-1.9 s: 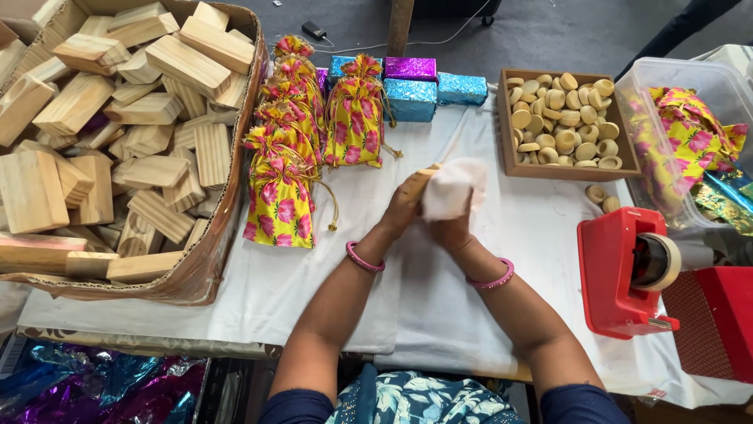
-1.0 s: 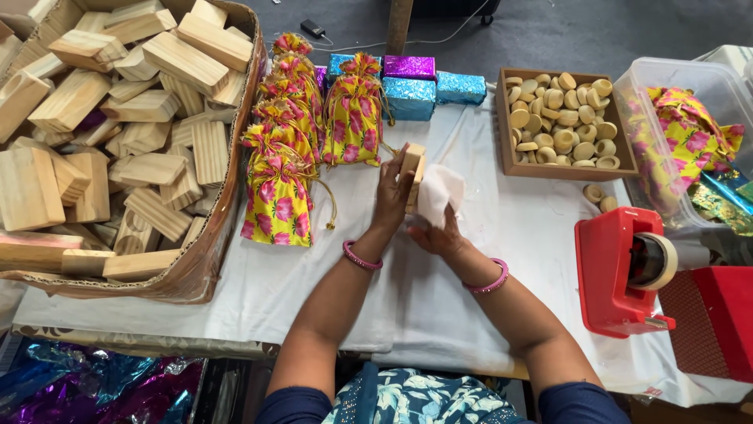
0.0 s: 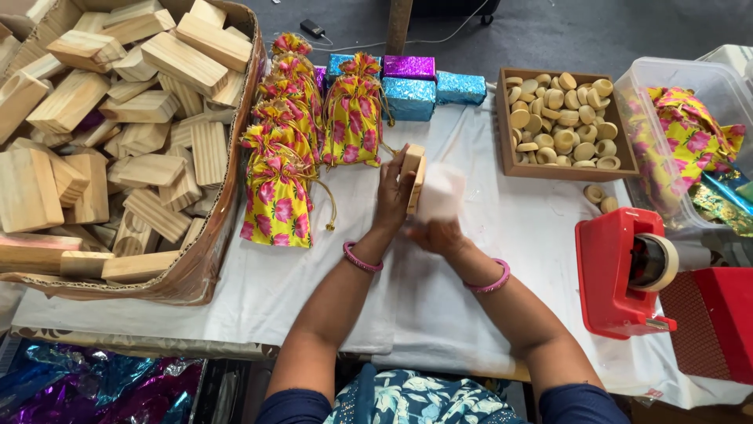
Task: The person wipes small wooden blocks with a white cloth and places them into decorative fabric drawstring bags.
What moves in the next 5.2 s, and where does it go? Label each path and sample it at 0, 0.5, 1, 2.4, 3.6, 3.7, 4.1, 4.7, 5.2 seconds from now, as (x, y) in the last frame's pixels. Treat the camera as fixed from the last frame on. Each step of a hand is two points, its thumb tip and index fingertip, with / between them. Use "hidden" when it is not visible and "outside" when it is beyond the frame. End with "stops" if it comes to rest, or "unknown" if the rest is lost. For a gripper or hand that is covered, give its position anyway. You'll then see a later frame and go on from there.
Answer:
white cloth: (441, 192) (426, 203) (423, 183) (434, 181) (433, 181) (422, 205) (431, 193) (440, 180) (447, 165)
left hand: (411, 172)/(406, 146) (408, 170)/(403, 146) (416, 176)/(402, 143) (407, 168)/(403, 147) (407, 174)/(399, 147) (410, 176)/(399, 148) (407, 169)/(404, 148) (421, 179)/(412, 153) (409, 178)/(414, 167)
right hand: (405, 220)/(417, 184) (400, 219)/(409, 182) (403, 212)/(413, 179) (405, 214)/(413, 179) (403, 213)/(415, 178) (401, 221)/(407, 190) (403, 227)/(413, 194) (410, 212)/(424, 178) (426, 188)/(428, 169)

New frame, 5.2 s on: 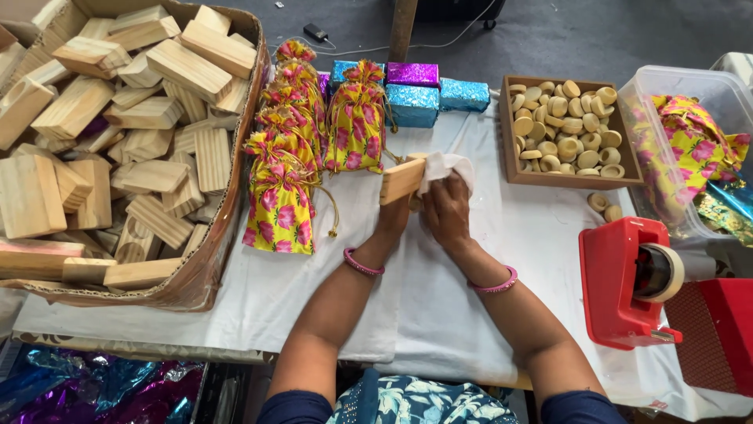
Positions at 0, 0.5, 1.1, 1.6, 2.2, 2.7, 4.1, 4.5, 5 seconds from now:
wooden block with swivel lid: (405, 180) (404, 174) (396, 169) (383, 168) (393, 167) (438, 200) (419, 185) (416, 183) (424, 183)
white cloth: (449, 170) (433, 178) (417, 198) (424, 183) (442, 180) (458, 171) (445, 183) stops
left hand: (411, 182)/(416, 171) (412, 176)/(414, 167) (402, 174)/(404, 168) (377, 165)/(383, 155) (389, 165)/(405, 161) (432, 185)/(429, 170) (421, 179)/(425, 158) (422, 180)/(431, 167) (423, 183)/(431, 175)
right hand: (428, 193)/(430, 173) (423, 201)/(420, 189) (417, 207)/(414, 195) (417, 205)/(418, 204) (437, 197)/(435, 195) (461, 187)/(456, 174) (429, 193)/(430, 178) (438, 192)/(442, 178) (442, 190)/(444, 189)

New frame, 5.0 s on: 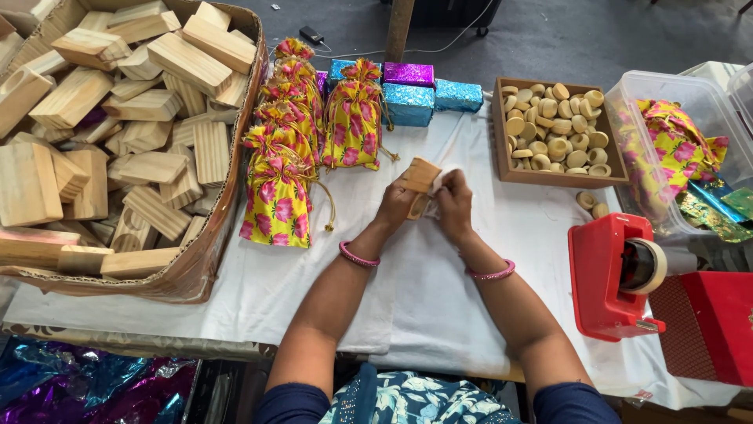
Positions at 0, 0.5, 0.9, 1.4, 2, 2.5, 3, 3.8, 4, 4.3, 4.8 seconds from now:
wooden block with swivel lid: (420, 183) (403, 166) (399, 164) (405, 165) (409, 167) (410, 173) (411, 172) (414, 176) stops
white cloth: (439, 183) (423, 185) (420, 190) (431, 185) (425, 189) (430, 186) (430, 177) (434, 179) (441, 173) (440, 175) (435, 185)
left hand: (420, 182)/(427, 175) (405, 172)/(413, 173) (400, 170)/(407, 166) (405, 172)/(415, 174) (407, 170)/(416, 176) (413, 176)/(421, 172) (413, 171)/(421, 168) (417, 174)/(423, 166) stops
right hand: (438, 189)/(440, 188) (415, 203)/(415, 190) (422, 207)/(420, 208) (415, 203)/(413, 198) (416, 206)/(414, 206) (427, 201)/(426, 203) (433, 189)/(429, 185) (436, 191)/(431, 187) (436, 188)/(433, 181) (438, 190)/(437, 183) (430, 186)/(430, 179)

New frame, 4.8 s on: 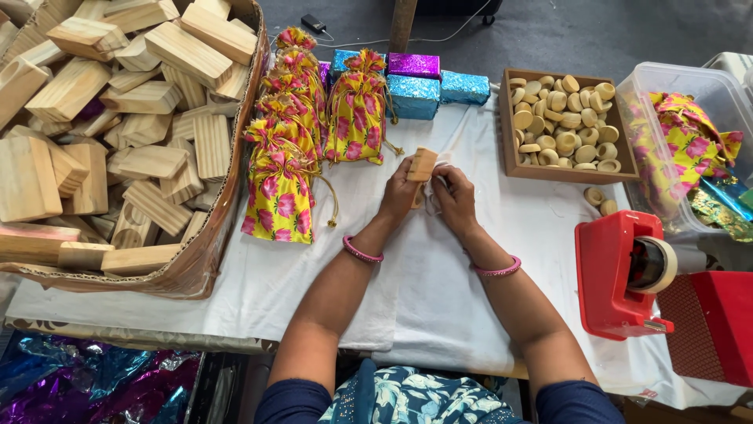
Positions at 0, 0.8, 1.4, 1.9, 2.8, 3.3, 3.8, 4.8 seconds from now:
wooden block with swivel lid: (420, 171) (403, 158) (409, 162) (413, 162) (405, 161) (401, 163) (402, 165) (410, 177)
left hand: (421, 169)/(425, 158) (404, 163)/(414, 162) (409, 165)/(418, 168) (413, 165)/(420, 168) (403, 163)/(414, 163) (399, 163)/(413, 160) (398, 167)/(407, 161) (411, 163)/(416, 140)
right hand: (433, 180)/(432, 173) (416, 193)/(414, 182) (415, 207)/(412, 195) (427, 197)/(421, 188) (431, 187)/(432, 181) (435, 183)/(434, 172) (443, 182)/(442, 171) (436, 181)/(431, 172)

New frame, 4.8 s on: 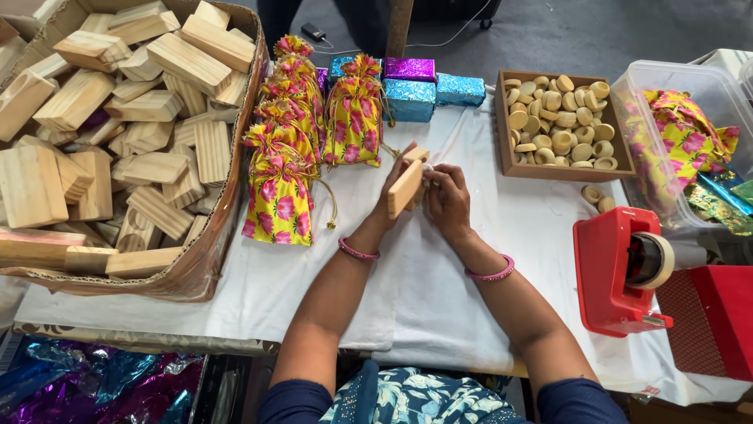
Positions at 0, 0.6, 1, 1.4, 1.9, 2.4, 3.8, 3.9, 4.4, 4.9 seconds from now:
wooden block with swivel lid: (408, 180) (419, 155) (438, 168) (435, 165) (433, 179) (426, 163) (431, 192) (429, 193) (414, 156) (396, 167)
white cloth: (428, 175) (427, 189) (430, 176) (441, 175) (442, 155) (441, 169) (454, 147) (454, 146) (417, 169) (453, 191)
left hand: (409, 166)/(413, 143) (406, 163)/(397, 138) (433, 181)/(441, 169) (433, 181)/(441, 175) (433, 179)/(447, 179) (427, 174)/(441, 164) (433, 184)/(443, 190) (434, 181)/(445, 187) (421, 172)/(437, 165) (409, 160)/(423, 147)
right hand: (433, 183)/(428, 174) (424, 213)/(422, 213) (438, 187)/(438, 178) (432, 194)/(428, 179) (441, 182)/(440, 159) (427, 197)/(428, 171) (429, 176)/(454, 139) (426, 181)/(441, 148) (416, 195)/(417, 177) (413, 199)/(415, 176)

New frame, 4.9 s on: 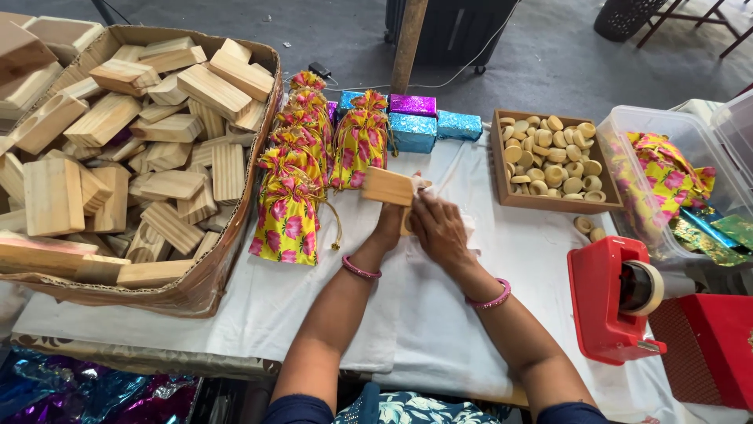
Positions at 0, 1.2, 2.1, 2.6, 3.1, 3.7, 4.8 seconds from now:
white cloth: (447, 213) (454, 227) (438, 212) (440, 191) (435, 191) (454, 224) (439, 225)
left hand: (406, 186)/(419, 174) (397, 187)/(397, 170) (402, 195)/(411, 178) (409, 198)/(417, 187) (397, 191)/(408, 183) (404, 193)/(413, 179) (387, 186)/(393, 171)
right hand: (410, 221)/(412, 199) (398, 228)/(404, 214) (423, 219)/(421, 211) (420, 214)/(435, 179) (413, 217)/(425, 185) (417, 215)/(417, 195) (412, 232)/(401, 223)

